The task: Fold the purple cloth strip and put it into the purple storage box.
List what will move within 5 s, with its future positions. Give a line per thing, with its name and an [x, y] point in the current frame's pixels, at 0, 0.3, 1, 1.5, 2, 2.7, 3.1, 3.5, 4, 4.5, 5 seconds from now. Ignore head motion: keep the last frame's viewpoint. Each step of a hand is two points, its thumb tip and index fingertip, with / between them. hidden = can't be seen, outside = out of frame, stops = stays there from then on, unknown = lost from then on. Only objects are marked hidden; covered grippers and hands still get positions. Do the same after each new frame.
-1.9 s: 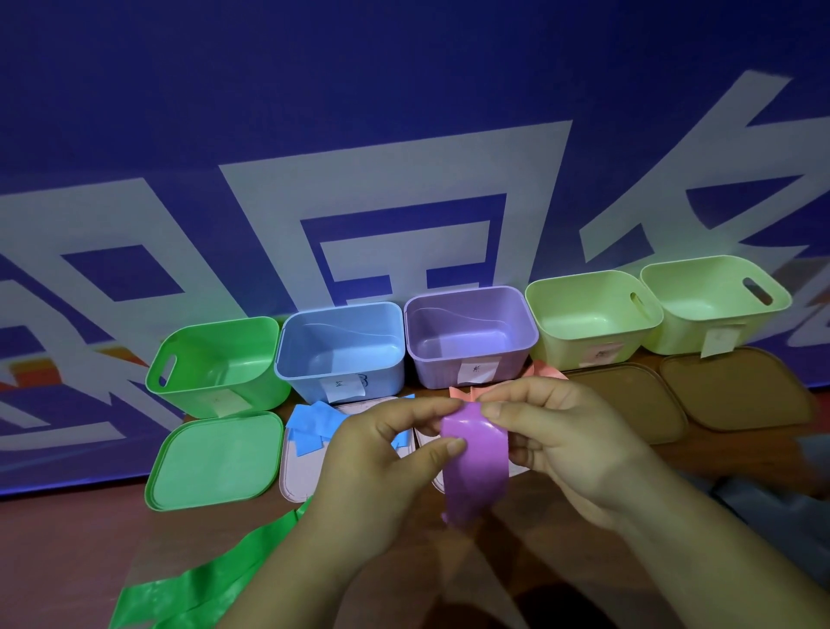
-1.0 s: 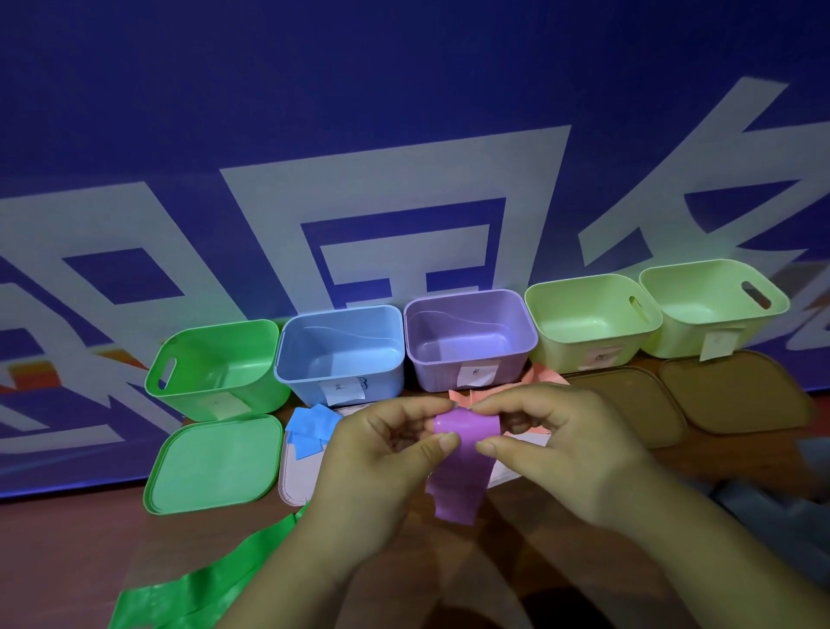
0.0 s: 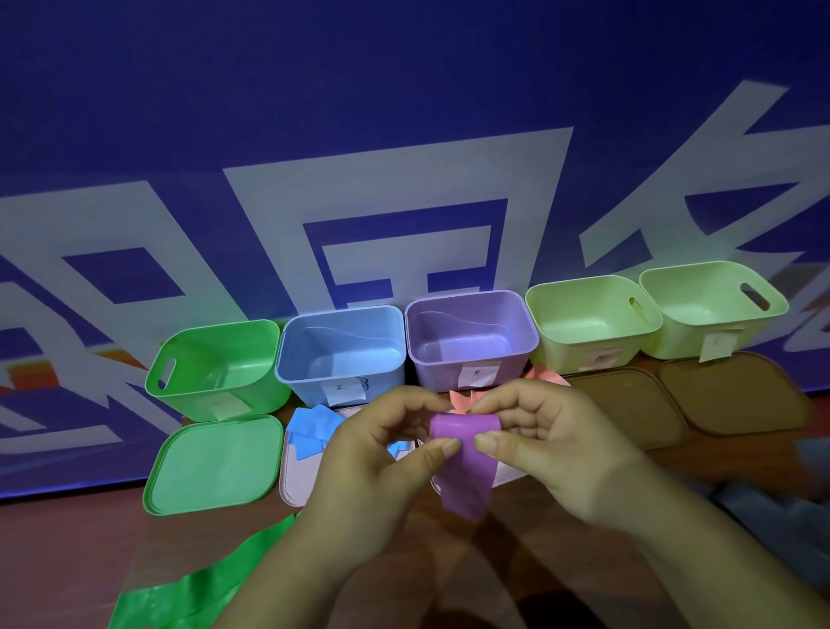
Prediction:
purple cloth strip: [466, 462] [468, 489] [480, 488] [490, 476] [487, 489] [478, 477] [475, 445] [475, 461] [478, 468] [477, 437] [474, 440]
left hand: [453, 442]/[451, 409] [454, 438]/[451, 408] [472, 448]/[475, 408] [480, 464]/[474, 423] [478, 441]/[473, 401] [458, 407]/[464, 399] [465, 411]/[464, 392] [454, 400]/[456, 394] [458, 388]/[467, 398] [476, 407]/[473, 393] [461, 400]/[465, 385]
right hand: [477, 445]/[470, 416] [474, 450]/[472, 411] [488, 445]/[485, 409] [503, 443]/[491, 414] [501, 408]/[489, 412] [486, 380]/[489, 406] [480, 382]/[480, 403] [489, 384]/[481, 404] [493, 393]/[480, 385] [499, 385]/[491, 393] [496, 375]/[489, 395]

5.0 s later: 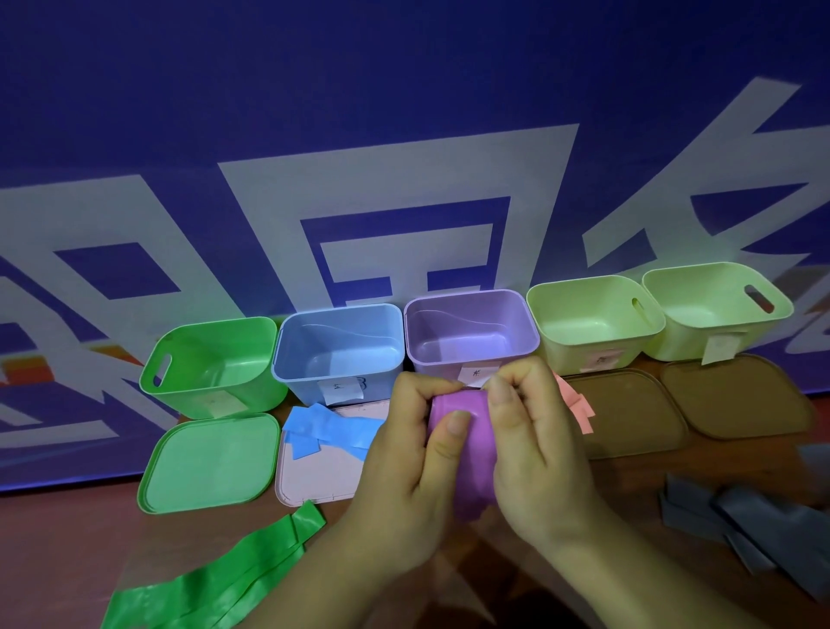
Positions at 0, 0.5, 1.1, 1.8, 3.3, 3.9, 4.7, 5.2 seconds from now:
purple cloth strip: [473, 450] [473, 463] [476, 470] [472, 477] [463, 459] [465, 447] [454, 451] [454, 442]
left hand: [460, 409]/[464, 392] [458, 400]/[465, 401] [475, 424]/[470, 398] [451, 401]/[458, 407] [439, 395]/[448, 407] [461, 426]/[451, 390] [441, 421]/[444, 388] [417, 387]/[435, 342]
right hand: [497, 383]/[489, 403] [494, 402]/[484, 389] [496, 387]/[489, 408] [491, 397]/[477, 393] [465, 424]/[465, 392] [484, 406]/[475, 381] [466, 427]/[461, 385] [468, 397]/[461, 369]

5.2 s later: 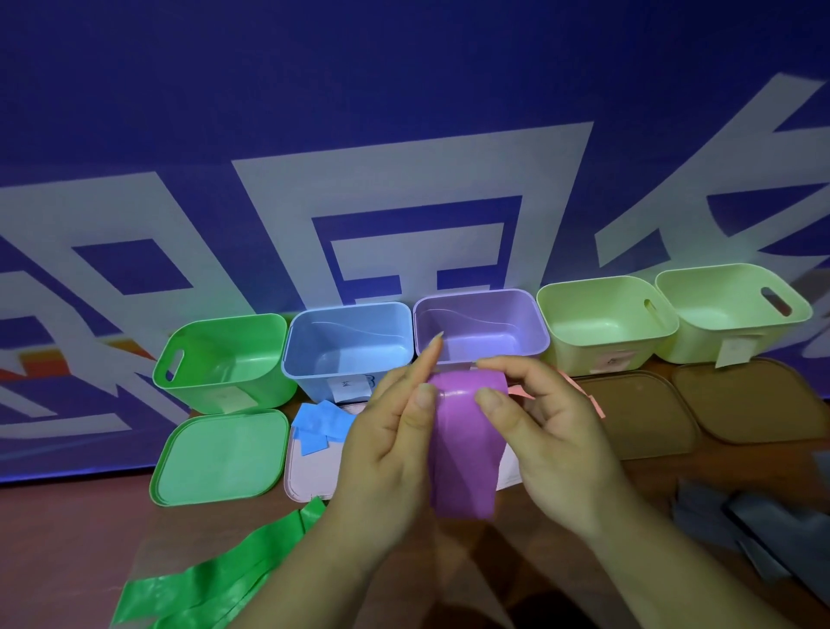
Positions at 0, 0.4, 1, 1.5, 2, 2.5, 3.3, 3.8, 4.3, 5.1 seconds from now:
left hand: [430, 386]/[448, 340] [456, 417]/[460, 358] [441, 385]/[442, 343] [446, 398]/[440, 339] [467, 416]/[460, 368] [454, 394]/[456, 376] [467, 407]/[463, 377] [461, 402]/[462, 392] [468, 401]/[460, 371] [455, 400]/[461, 382]
right hand: [480, 397]/[473, 369] [488, 385]/[475, 379] [489, 393]/[484, 364] [492, 383]/[478, 369] [501, 374]/[482, 374] [497, 385]/[483, 360] [493, 382]/[481, 388] [488, 386]/[473, 382] [497, 377]/[484, 374] [486, 387]/[474, 370]

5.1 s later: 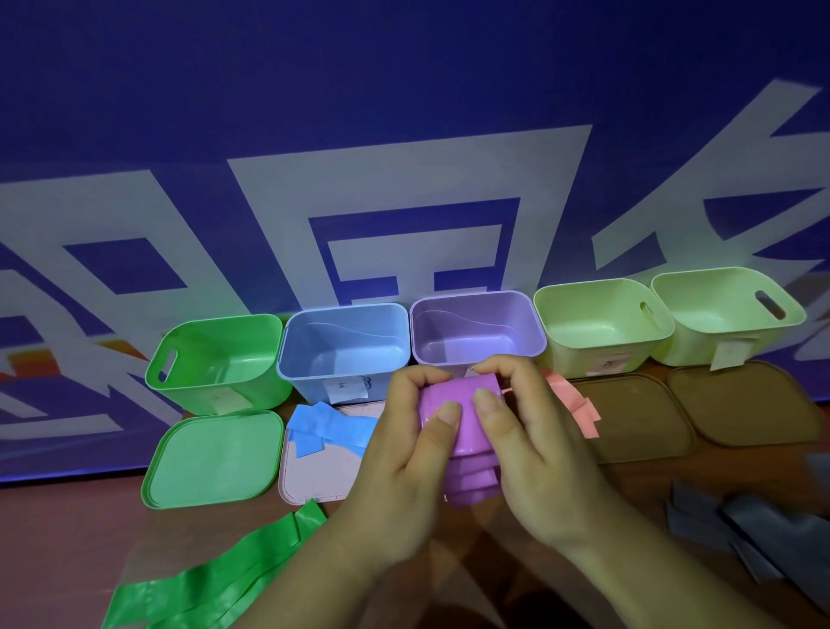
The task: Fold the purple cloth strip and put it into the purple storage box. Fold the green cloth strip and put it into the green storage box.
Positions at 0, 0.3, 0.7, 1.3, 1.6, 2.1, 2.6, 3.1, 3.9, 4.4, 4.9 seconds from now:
purple cloth strip: [468, 434] [471, 431] [474, 435] [466, 429] [469, 417] [469, 402] [459, 324] [472, 347] [464, 343] stops
left hand: [453, 405]/[460, 386] [458, 398]/[457, 383] [470, 408]/[470, 377] [451, 396]/[458, 384] [459, 397]/[464, 371] [466, 401]/[465, 367] [461, 329]/[463, 314] [473, 353]/[477, 341] [427, 390]/[413, 356] [284, 580]/[257, 534] [223, 626]/[203, 574]
right hand: [485, 391]/[472, 374] [491, 387]/[476, 375] [493, 372]/[482, 386] [485, 389]/[472, 372] [494, 379]/[480, 379] [490, 368]/[475, 366] [501, 350]/[504, 332] [505, 346]/[516, 332] [472, 392]/[481, 368] [341, 525]/[344, 474] [280, 553]/[295, 521]

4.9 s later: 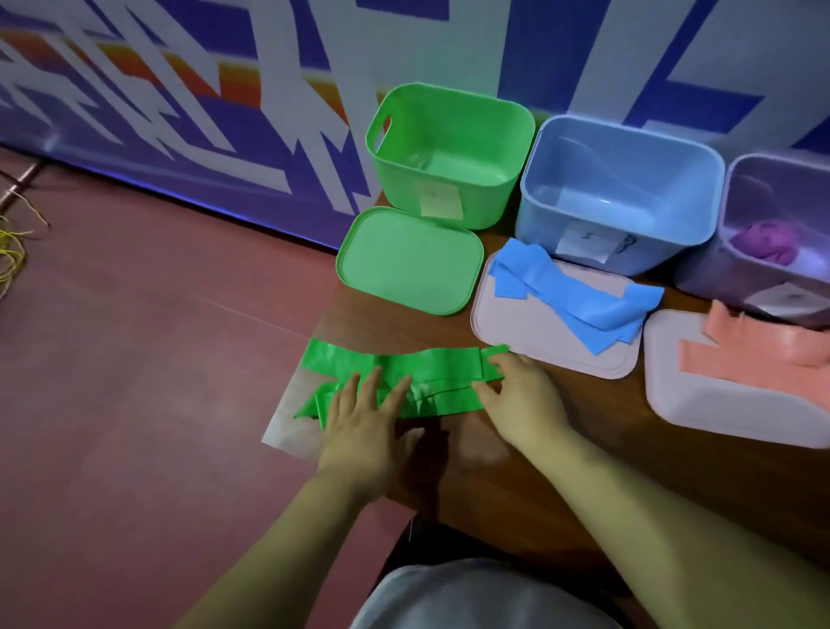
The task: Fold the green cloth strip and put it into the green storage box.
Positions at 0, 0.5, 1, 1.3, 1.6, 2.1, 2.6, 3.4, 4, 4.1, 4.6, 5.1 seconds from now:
green cloth strip: [412, 380] [412, 377] [422, 373] [450, 374] [449, 367] [456, 352] [492, 346] outside outside outside outside [400, 440]
green cloth strip: hidden hidden hidden [483, 352] [486, 359] [484, 359] [520, 323] outside outside outside [743, 474] [416, 423]
left hand: [419, 424]/[403, 371] [413, 412]/[404, 367] [433, 367]/[433, 330] [453, 362]/[450, 366] [448, 356]/[444, 362] [450, 341]/[451, 345] [488, 319]/[489, 326] outside outside outside [691, 415]/[681, 408] [401, 373]/[401, 372]
right hand: [476, 386]/[491, 361] [471, 370]/[472, 369] [472, 371]/[466, 365] [482, 376]/[481, 364] [513, 367]/[521, 361] [505, 362]/[505, 361] [534, 316]/[539, 311] outside outside outside [739, 495]/[794, 428] [436, 381]/[434, 363]

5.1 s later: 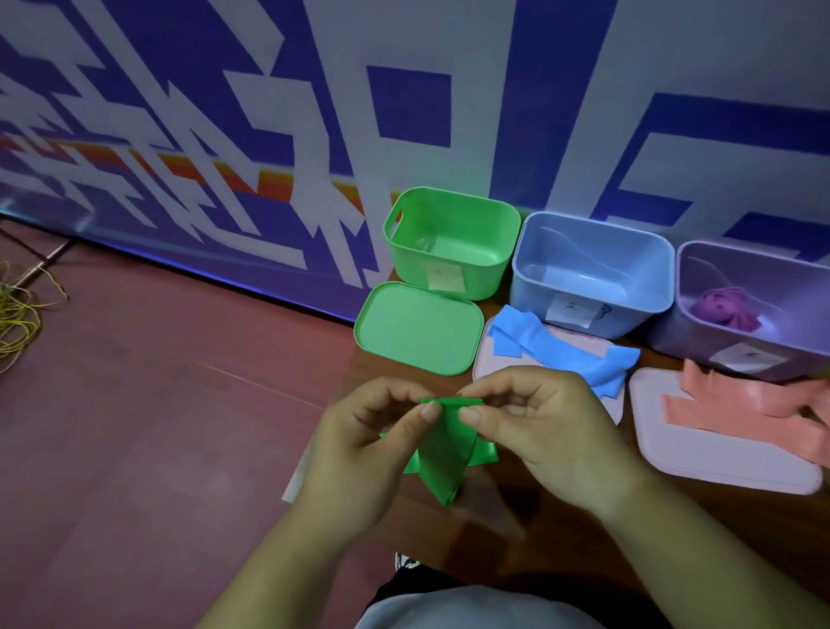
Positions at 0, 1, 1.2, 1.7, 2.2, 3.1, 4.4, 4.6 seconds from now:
green cloth strip: [447, 447] [431, 428] [432, 420] [467, 417] [611, 432] [613, 444] [393, 445] [402, 433]
green cloth strip: [450, 447] [433, 427] [435, 419] [470, 418] [616, 433] [617, 445] [395, 444] [404, 431]
green cloth strip: [480, 451] [470, 442] [468, 425] [500, 395] [634, 388] [621, 450] [406, 448] [413, 439]
green cloth strip: hidden hidden hidden [495, 443] [495, 443] [495, 443] [462, 437] [465, 435]
left hand: [437, 408]/[436, 408] [423, 402]/[423, 408] [421, 398]/[426, 402] [470, 385]/[472, 384] [588, 406]/[596, 384] [602, 406]/[588, 395] [391, 412]/[388, 406] [402, 405]/[401, 393]
right hand: [462, 417]/[461, 400] [493, 443]/[490, 442] [491, 425]/[491, 425] [522, 377]/[522, 374] [629, 376]/[630, 375] [617, 412]/[615, 404] [490, 438]/[492, 441] [484, 436]/[485, 438]

